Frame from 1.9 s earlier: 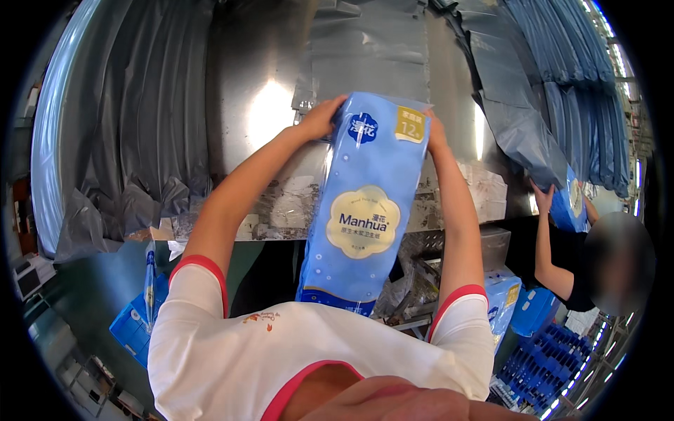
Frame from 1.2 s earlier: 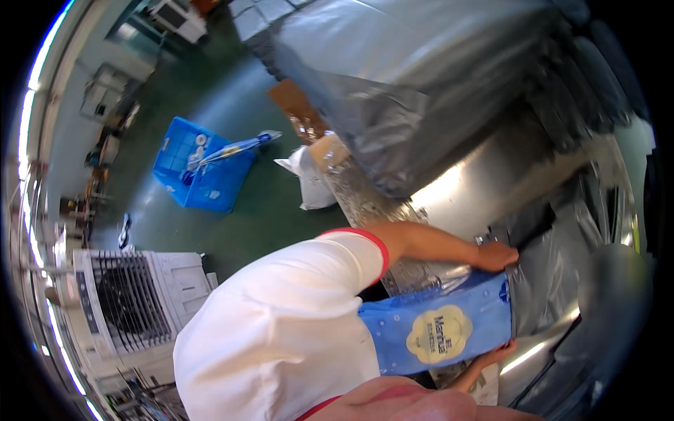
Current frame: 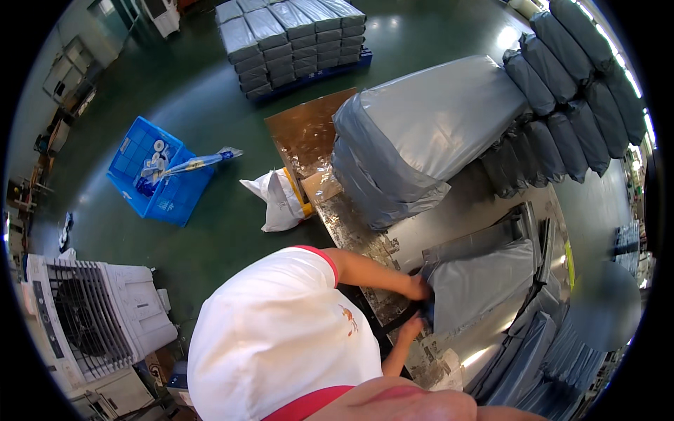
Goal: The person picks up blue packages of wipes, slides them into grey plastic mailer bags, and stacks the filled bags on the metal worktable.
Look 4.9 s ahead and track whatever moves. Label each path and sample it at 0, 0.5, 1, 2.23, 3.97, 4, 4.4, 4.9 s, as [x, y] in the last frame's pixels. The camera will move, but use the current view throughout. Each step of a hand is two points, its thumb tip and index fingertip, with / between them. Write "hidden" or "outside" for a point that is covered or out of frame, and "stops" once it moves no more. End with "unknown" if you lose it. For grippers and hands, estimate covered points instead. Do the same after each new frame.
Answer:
grey plastic mailer bag: [481, 284] [458, 285] [449, 281] [464, 285] [517, 226] [517, 219] [468, 92] [454, 92]
left hand: [414, 295]/[414, 294] [383, 268]/[376, 273] [346, 270]/[340, 270] [395, 265]/[404, 274] [454, 251]/[459, 210] [448, 233]/[449, 195] [382, 39]/[397, 57] [338, 86]/[347, 84]
right hand: [413, 309]/[408, 317] [398, 330]/[391, 326] [376, 335]/[368, 333] [396, 335]/[399, 323] [478, 313]/[479, 292] [481, 306]/[481, 284] [463, 143]/[470, 143] [471, 252]/[476, 242]

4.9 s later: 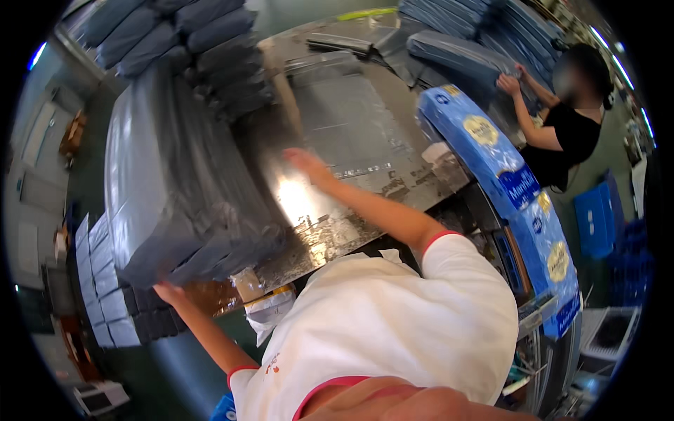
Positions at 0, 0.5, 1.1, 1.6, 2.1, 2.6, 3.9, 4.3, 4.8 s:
grey plastic mailer bag: [147, 179] [146, 224] stops
blue Manhua tissue package: [479, 142] [476, 133] [430, 147] [407, 149] [351, 216] [351, 215] [340, 207] [348, 226] [352, 233]
grey plastic mailer bag: [345, 118] [345, 118] [345, 118] [345, 118] [345, 118] [341, 118] [333, 111] [344, 112] [342, 133]
left hand: [156, 274]/[155, 265] [299, 268]/[304, 270] [381, 179]/[389, 189] [381, 229]/[364, 205] [301, 177]/[294, 162] [326, 176]/[328, 160] [319, 155]/[317, 152] [320, 164]/[316, 160] [330, 210]/[330, 209]
right hand: [297, 160]/[291, 150] [514, 153]/[523, 163] [449, 167]/[439, 169] [421, 173]/[410, 174] [385, 246]/[379, 232] [384, 154]/[385, 150] [389, 148]/[389, 148] [386, 161]/[389, 158] [392, 217]/[390, 205]

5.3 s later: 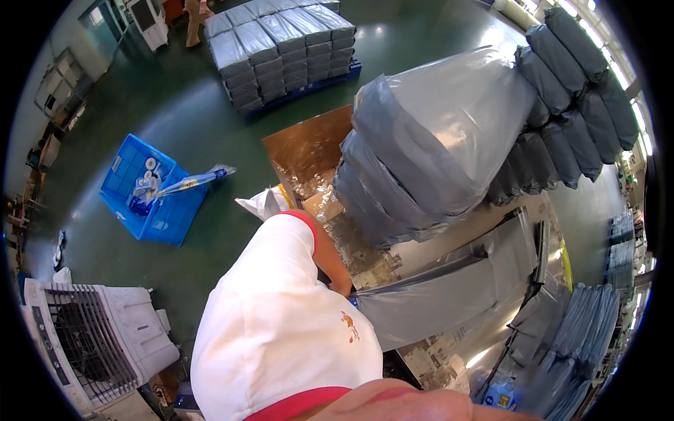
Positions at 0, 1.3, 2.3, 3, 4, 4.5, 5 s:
grey plastic mailer bag: [442, 295] [459, 283] [462, 283] [471, 280] [465, 295] [478, 285] [538, 238]
left hand: [329, 292]/[330, 287] [319, 239]/[317, 240] [340, 210]/[337, 217] [401, 267]/[420, 280] [413, 274]/[406, 278] [451, 276]/[445, 278] [462, 286]/[473, 232]
right hand: [368, 344]/[369, 347] [404, 336]/[398, 333] [412, 354]/[429, 351] [418, 341]/[424, 327] [426, 337]/[420, 339] [462, 324]/[455, 316] [494, 331]/[499, 303]

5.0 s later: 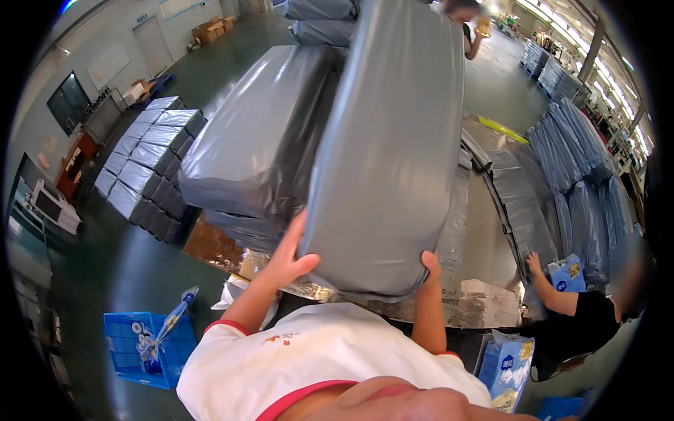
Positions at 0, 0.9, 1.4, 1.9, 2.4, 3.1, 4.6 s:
grey plastic mailer bag: [388, 153] [249, 115] [250, 111] [236, 99] stops
blue Manhua tissue package: [505, 377] [505, 377] [505, 377] [502, 400] [496, 376] [447, 298] [400, 277]
left hand: [317, 255]/[311, 207] [181, 133]/[204, 133] [204, 145]/[219, 146] [283, 291]/[286, 295] [326, 291]/[327, 293] [349, 292]/[347, 295] [392, 211]/[392, 208]
right hand: [424, 254]/[414, 227] [285, 165]/[287, 145] [293, 176]/[306, 152] [506, 333]/[520, 329] [467, 334]/[468, 335] [465, 274]/[466, 274] [447, 236]/[448, 237]

